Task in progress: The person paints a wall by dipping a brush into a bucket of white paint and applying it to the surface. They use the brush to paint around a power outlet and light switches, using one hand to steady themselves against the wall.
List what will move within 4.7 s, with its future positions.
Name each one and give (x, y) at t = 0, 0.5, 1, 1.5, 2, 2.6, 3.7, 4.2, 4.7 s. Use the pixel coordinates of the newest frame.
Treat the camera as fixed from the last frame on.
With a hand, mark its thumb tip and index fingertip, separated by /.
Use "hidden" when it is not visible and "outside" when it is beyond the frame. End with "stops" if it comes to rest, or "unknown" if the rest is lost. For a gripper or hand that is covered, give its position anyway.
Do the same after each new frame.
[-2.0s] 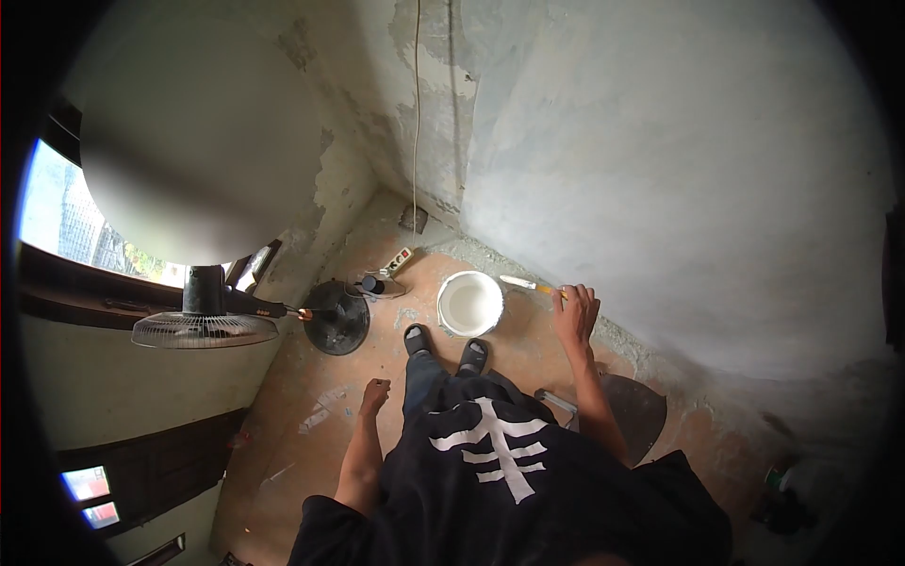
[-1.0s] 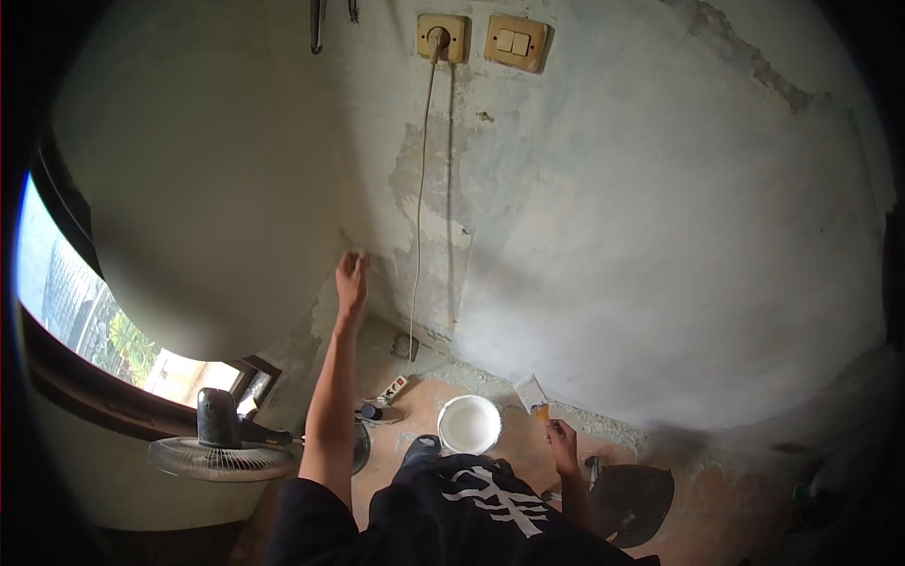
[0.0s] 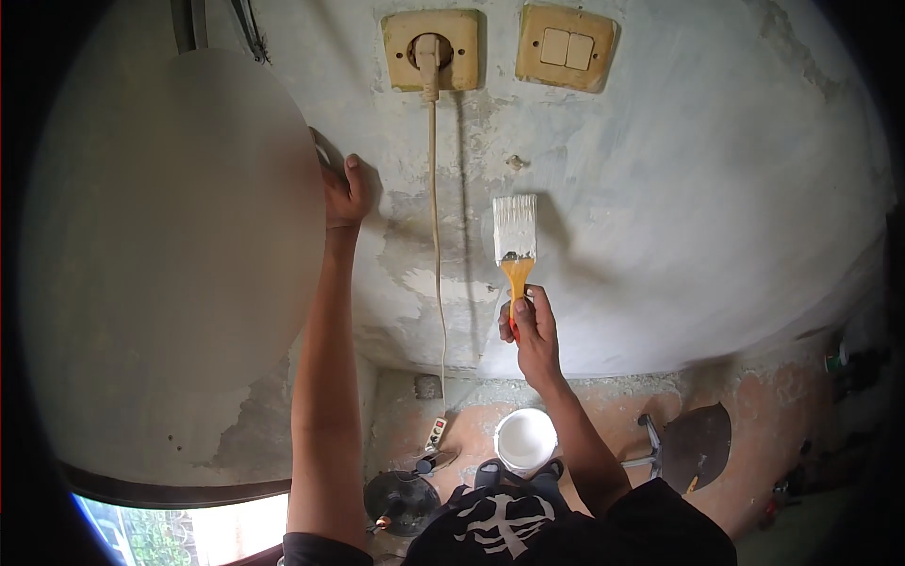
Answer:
paintbrush with yellow and orange handle: (516, 267) (513, 246) (499, 262) (499, 299) (535, 320) (508, 283) (507, 273) (513, 262) (503, 244)
right hand: (522, 298)/(509, 300) (514, 274)/(503, 275) (501, 289)/(494, 292) (503, 322)/(497, 325) (543, 349)/(544, 341) (516, 323)/(510, 319) (523, 283)/(532, 281) (520, 297)/(517, 308) (502, 285)/(492, 291)

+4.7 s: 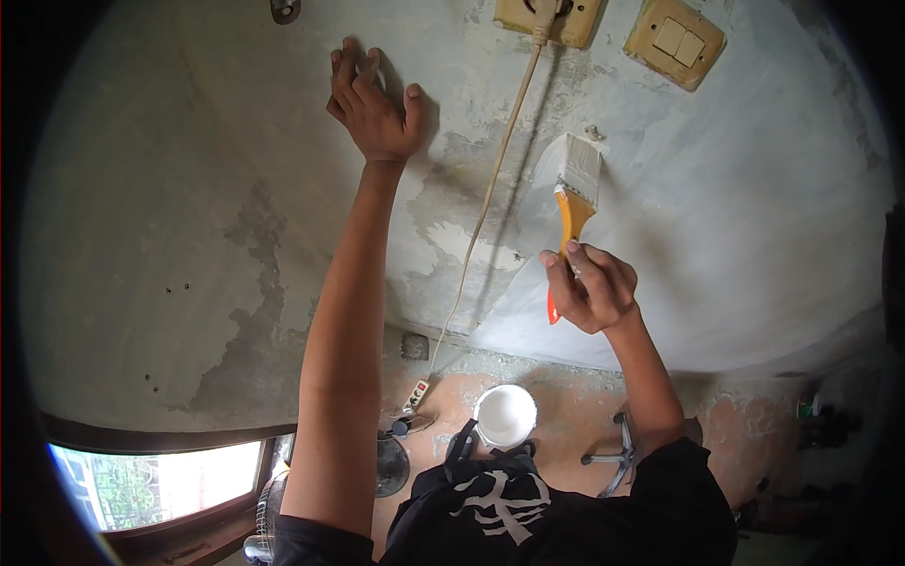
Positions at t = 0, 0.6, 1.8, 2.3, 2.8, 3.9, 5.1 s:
paintbrush with yellow and orange handle: (573, 212) (540, 271) (539, 249) (532, 263) (531, 273) (559, 275) (527, 284)
right hand: (560, 255)/(555, 259) (529, 306)/(539, 309) (541, 267)/(551, 259) (526, 300)/(531, 305) (533, 296)/(544, 288) (571, 286)/(579, 283) (534, 298)/(542, 292)

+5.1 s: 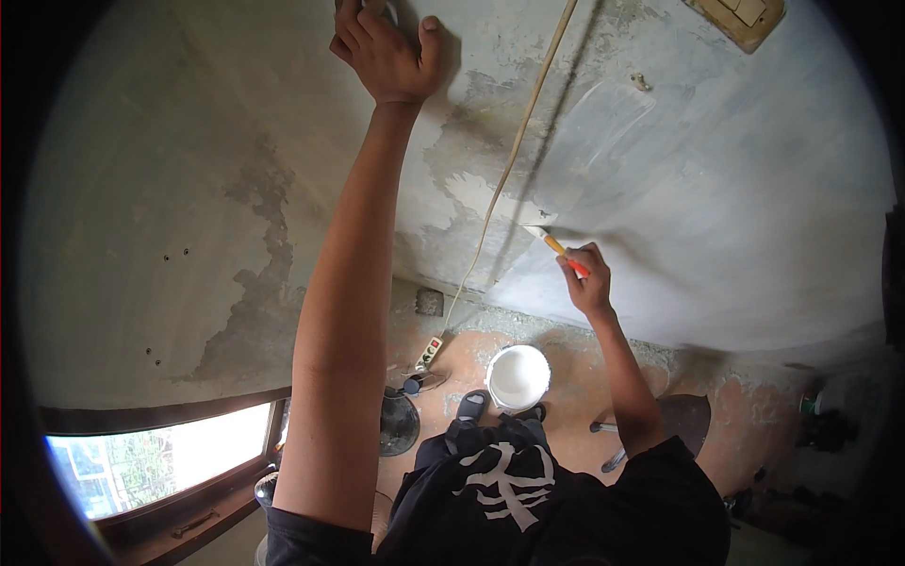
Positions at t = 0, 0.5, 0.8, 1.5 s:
paintbrush with yellow and orange handle: (553, 245) (502, 274) (516, 249) (528, 262)
right hand: (560, 260)/(569, 254) (499, 305)/(487, 304) (503, 280)/(486, 276) (530, 294)/(522, 283)

